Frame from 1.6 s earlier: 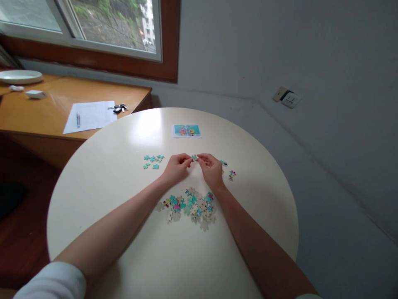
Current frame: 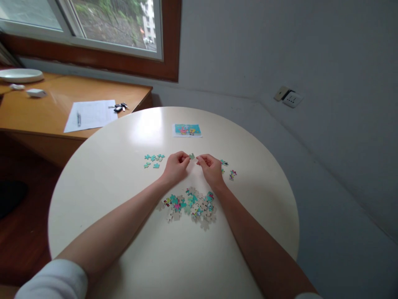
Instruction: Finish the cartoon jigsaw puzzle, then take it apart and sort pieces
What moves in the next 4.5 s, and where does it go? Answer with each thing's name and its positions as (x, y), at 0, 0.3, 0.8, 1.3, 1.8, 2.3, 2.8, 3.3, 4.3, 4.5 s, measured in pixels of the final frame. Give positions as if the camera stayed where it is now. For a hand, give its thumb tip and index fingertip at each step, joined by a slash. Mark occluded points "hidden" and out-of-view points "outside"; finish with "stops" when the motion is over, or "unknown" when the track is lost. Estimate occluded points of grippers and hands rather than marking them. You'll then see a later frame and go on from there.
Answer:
pale green and teal puzzle piece: (192, 156) (185, 155) (159, 149) stops
left hand: (189, 159)/(189, 162) (182, 155)/(182, 160) (155, 147)/(156, 152) (156, 148)/(156, 152) (158, 149)/(155, 153) (152, 143)/(152, 149) (142, 140)/(143, 148) (154, 180)/(151, 189) (169, 160)/(165, 167) (169, 157)/(165, 164)
right hand: (198, 157)/(196, 160) (199, 156)/(197, 160) (198, 157)/(197, 160) (198, 157)/(197, 160) (199, 157)/(197, 160) (192, 163)/(192, 166) (193, 156)/(197, 163) (197, 152)/(200, 159) stops

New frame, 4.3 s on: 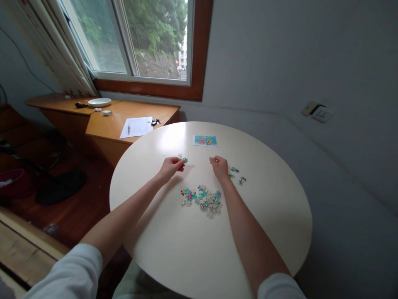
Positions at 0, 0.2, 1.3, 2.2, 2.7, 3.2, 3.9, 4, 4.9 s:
light teal puzzle piece: (185, 160) (185, 161) (181, 161) (168, 158) (166, 162) stops
pink and blue puzzle piece: (190, 198) (190, 198) (190, 198) (190, 198) (190, 198) (190, 198) (188, 192) (188, 191) (188, 169)
left hand: (187, 160)/(184, 165) (188, 158)/(185, 164) (186, 162)/(183, 160) (168, 157)/(171, 158) (167, 160)/(170, 160) (166, 160)/(169, 161) (189, 199)/(190, 194) (187, 198)/(190, 194) (187, 169)/(185, 169)

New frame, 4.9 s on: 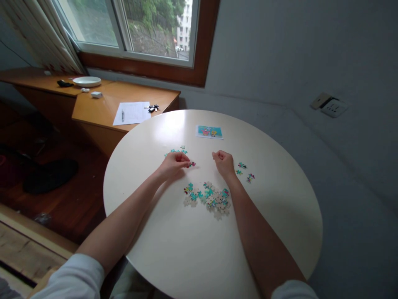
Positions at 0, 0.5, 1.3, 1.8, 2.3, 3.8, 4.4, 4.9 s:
pink and blue puzzle piece: (193, 164) (193, 162) (231, 159) stops
left hand: (192, 164)/(189, 163) (195, 161)/(189, 162) (196, 163)/(190, 164) (197, 165)/(191, 165) (205, 189)/(216, 189) (200, 164)/(194, 159) (199, 163)/(193, 158) (192, 157)/(190, 155)
right hand: (212, 153)/(215, 161) (195, 160)/(195, 166) (232, 157)/(231, 164) (231, 158)/(233, 162) (235, 155)/(234, 160) (199, 163)/(195, 161) (197, 163)/(199, 163) (198, 163)/(200, 163)

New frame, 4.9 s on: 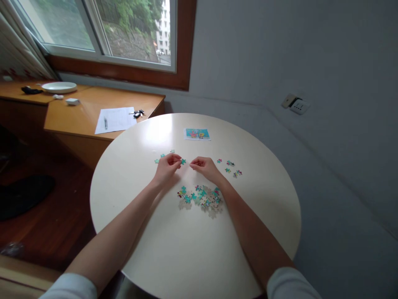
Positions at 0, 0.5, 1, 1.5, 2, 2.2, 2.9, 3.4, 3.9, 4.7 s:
bright turquoise puzzle piece: (183, 161) (157, 149) (158, 150) (160, 150) (159, 149) (159, 149) (161, 148) (162, 148) (161, 150) (163, 153)
left hand: (183, 160)/(180, 159) (156, 147)/(154, 148) (159, 150)/(158, 146) (162, 153)/(161, 147) (162, 152)/(159, 146) (162, 151)/(160, 146) (163, 150)/(162, 145) (162, 150)/(163, 146) (161, 153)/(164, 146) (164, 156)/(167, 148)

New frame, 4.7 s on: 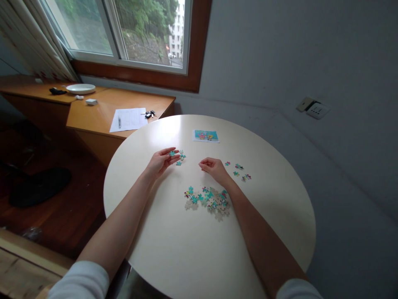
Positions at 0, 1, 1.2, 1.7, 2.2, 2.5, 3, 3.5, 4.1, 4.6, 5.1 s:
bright turquoise puzzle piece: (172, 153) (175, 154) (175, 155) (176, 156) (176, 157) (176, 157) (177, 157) (178, 158) stops
left hand: (173, 156)/(176, 148) (182, 157)/(179, 152) (183, 157)/(179, 152) (184, 159)/(177, 155) (185, 159)/(178, 155) (185, 160)/(176, 156) (185, 161)/(176, 156) (187, 162)/(176, 157) (186, 163)/(175, 158) (187, 162)/(179, 158) (185, 160)/(185, 154)

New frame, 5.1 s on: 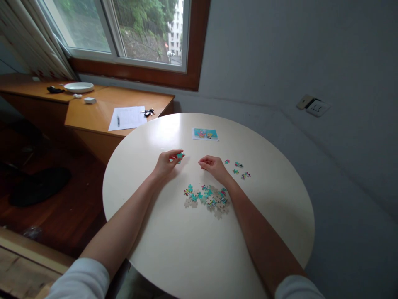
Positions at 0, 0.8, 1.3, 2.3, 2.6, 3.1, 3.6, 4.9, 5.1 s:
bright turquoise puzzle piece: (180, 155) (178, 157) (179, 156) (179, 158) (178, 158) (161, 151) stops
left hand: (185, 158)/(184, 152) (187, 161)/(177, 158) (185, 158)/(182, 155) (186, 162)/(178, 158) (185, 161)/(178, 158) (167, 152)/(161, 150) (165, 152)/(159, 151) (161, 153)/(162, 149) (161, 154)/(161, 150)

